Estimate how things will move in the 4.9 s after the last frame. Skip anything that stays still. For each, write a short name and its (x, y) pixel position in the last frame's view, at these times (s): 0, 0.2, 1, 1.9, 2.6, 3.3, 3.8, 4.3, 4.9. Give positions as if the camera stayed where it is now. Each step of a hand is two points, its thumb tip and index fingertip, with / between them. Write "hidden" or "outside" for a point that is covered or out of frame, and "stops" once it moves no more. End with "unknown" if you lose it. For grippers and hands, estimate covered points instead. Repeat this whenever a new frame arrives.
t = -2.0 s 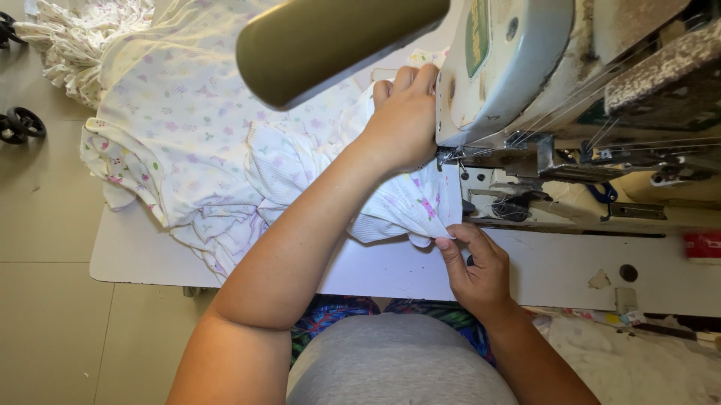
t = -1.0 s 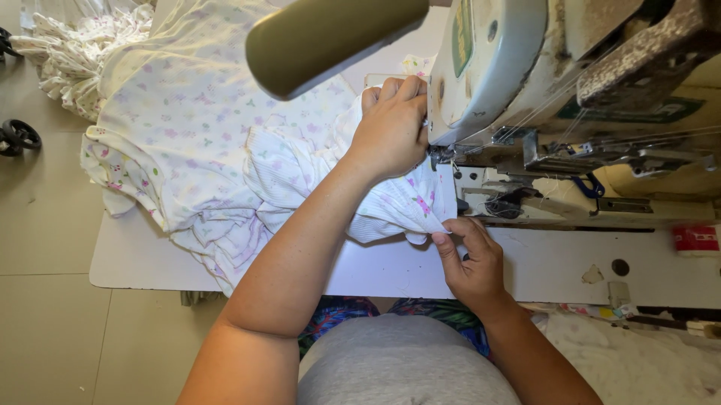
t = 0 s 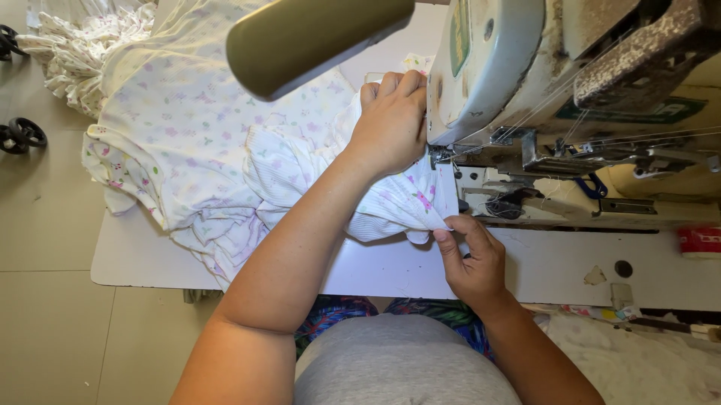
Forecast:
white baby shirt with butterfly print: (324, 166) (325, 164) (323, 173) (328, 161) (326, 155) (318, 159) (315, 164) (271, 210) (289, 196)
blue-handled thread snips: (590, 183) (590, 183) (590, 183) (590, 183) (584, 168) (441, 200) (426, 192) (493, 189) (575, 186)
left hand: (421, 116)/(426, 111) (422, 113)/(424, 110) (413, 130)/(409, 127) (402, 125)/(402, 113) (409, 182)/(390, 170) (381, 175)/(374, 179) (373, 174)/(366, 178) (97, 67)/(105, 50) (324, 326)/(316, 298)
right hand: (441, 234)/(443, 224) (440, 233)/(442, 225) (610, 254)/(598, 244) (449, 273)/(447, 249) (572, 168)/(578, 156) (432, 211)/(457, 204) (419, 204)/(446, 206) (577, 192)/(585, 159) (346, 304)/(341, 294)

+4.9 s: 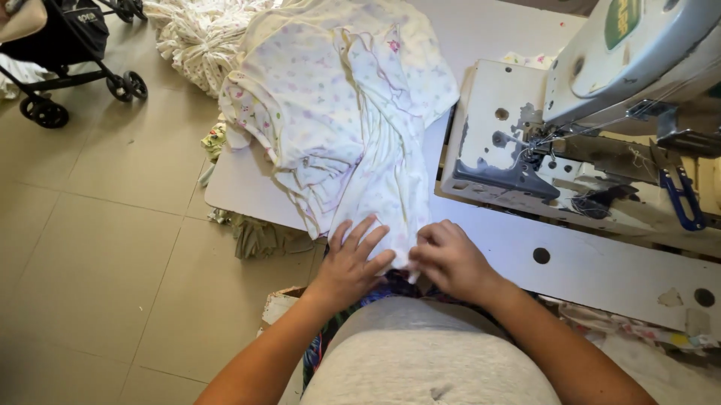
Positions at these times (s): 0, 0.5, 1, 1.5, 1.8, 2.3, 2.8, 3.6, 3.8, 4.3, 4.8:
white baby shirt with butterfly print: (385, 158) (392, 175) (410, 208) (374, 122) (350, 150) (343, 224) (353, 228) (353, 197) (337, 177) (337, 187) (363, 213)
left hand: (395, 278)/(391, 253) (400, 243)/(405, 246) (475, 331)/(502, 330) (458, 293)/(466, 289) (415, 275)/(440, 281) (279, 237)/(326, 253) (195, 188)/(236, 182) (306, 125)/(309, 120) (259, 102)/(259, 80) (244, 103)/(228, 99) (306, 169)/(298, 170)
right hand: (415, 265)/(413, 255) (483, 202)/(481, 213) (413, 247)/(421, 256) (435, 191)/(450, 148) (539, 137)/(546, 54) (406, 132)/(388, 142) (452, 141)/(400, 148) (401, 123)/(412, 114) (406, 95)/(428, 89) (411, 77)/(427, 94) (447, 113)/(453, 134)

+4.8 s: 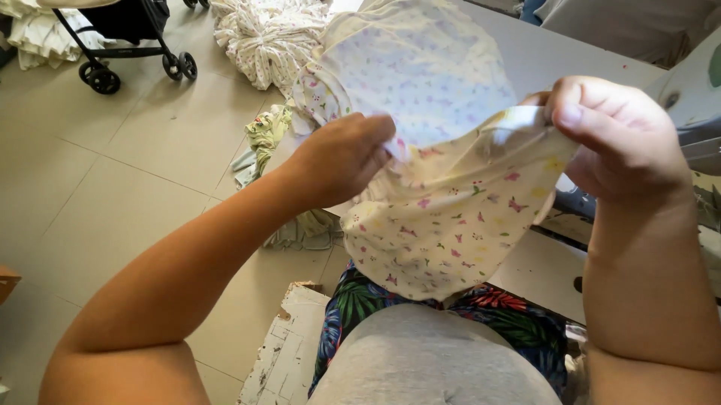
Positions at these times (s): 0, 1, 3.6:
white baby shirt with butterfly print: (445, 202) (464, 242) outside
left hand: (388, 156)/(379, 157) (417, 227)/(403, 195) outside
right hand: (559, 115)/(558, 136) (584, 195)/(565, 208) outside

